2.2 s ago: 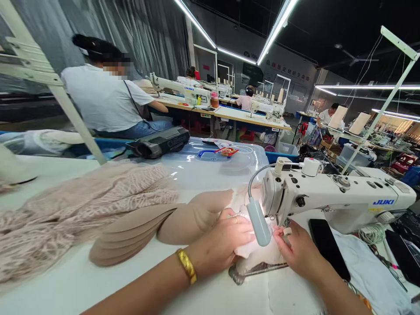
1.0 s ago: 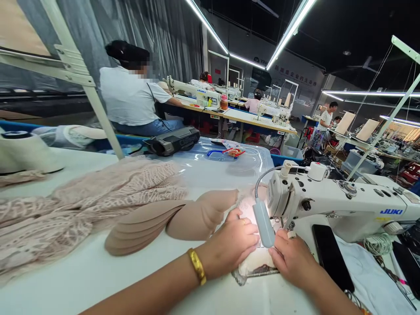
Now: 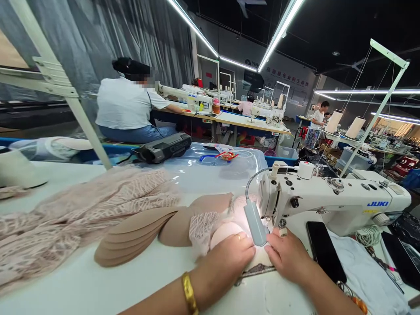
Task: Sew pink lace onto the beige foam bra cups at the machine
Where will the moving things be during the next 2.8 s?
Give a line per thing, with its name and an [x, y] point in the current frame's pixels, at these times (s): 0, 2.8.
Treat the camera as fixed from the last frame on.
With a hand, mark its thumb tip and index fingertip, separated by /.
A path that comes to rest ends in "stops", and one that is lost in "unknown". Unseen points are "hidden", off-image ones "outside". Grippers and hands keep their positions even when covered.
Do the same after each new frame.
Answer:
left hand: [246, 255]/[251, 264] [68, 223]/[96, 197]
right hand: [270, 247]/[270, 252] [302, 269]/[295, 263]

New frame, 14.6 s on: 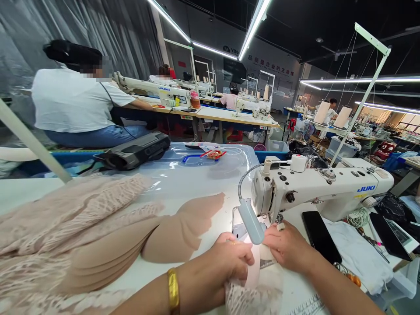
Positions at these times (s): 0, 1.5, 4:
foam bra cup with pink lace: [253, 277] [251, 261] [248, 228]
left hand: [247, 291]/[236, 298] [234, 254]/[233, 270] unknown

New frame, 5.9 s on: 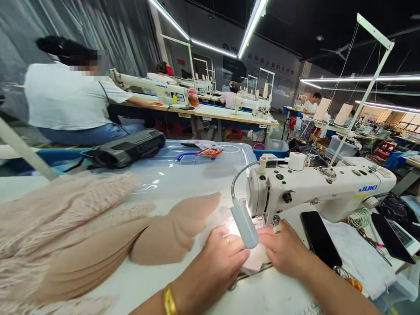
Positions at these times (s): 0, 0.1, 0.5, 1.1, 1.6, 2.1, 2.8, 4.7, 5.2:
foam bra cup with pink lace: [249, 247] [250, 246] [248, 244] [246, 242] [247, 242] [235, 233] [239, 233] outside outside
right hand: [269, 246]/[259, 248] [270, 246]/[259, 248] [274, 245]/[261, 247] [275, 236]/[263, 234] [276, 237]/[264, 234] [272, 256]/[269, 264] [268, 247]/[265, 253] outside [239, 300]/[238, 311]

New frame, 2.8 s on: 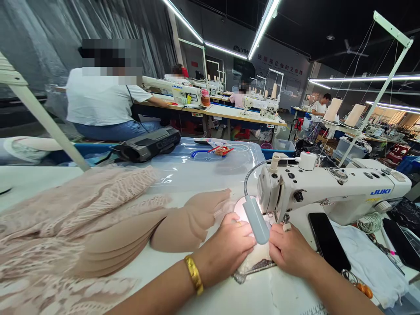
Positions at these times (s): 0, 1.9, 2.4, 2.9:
foam bra cup with pink lace: [248, 229] outside outside outside
left hand: [249, 244]/[253, 252] [190, 293]/[197, 287] [169, 303]/[180, 288] outside
right hand: [275, 244]/[272, 250] outside [251, 292]/[249, 303] outside/[235, 281]

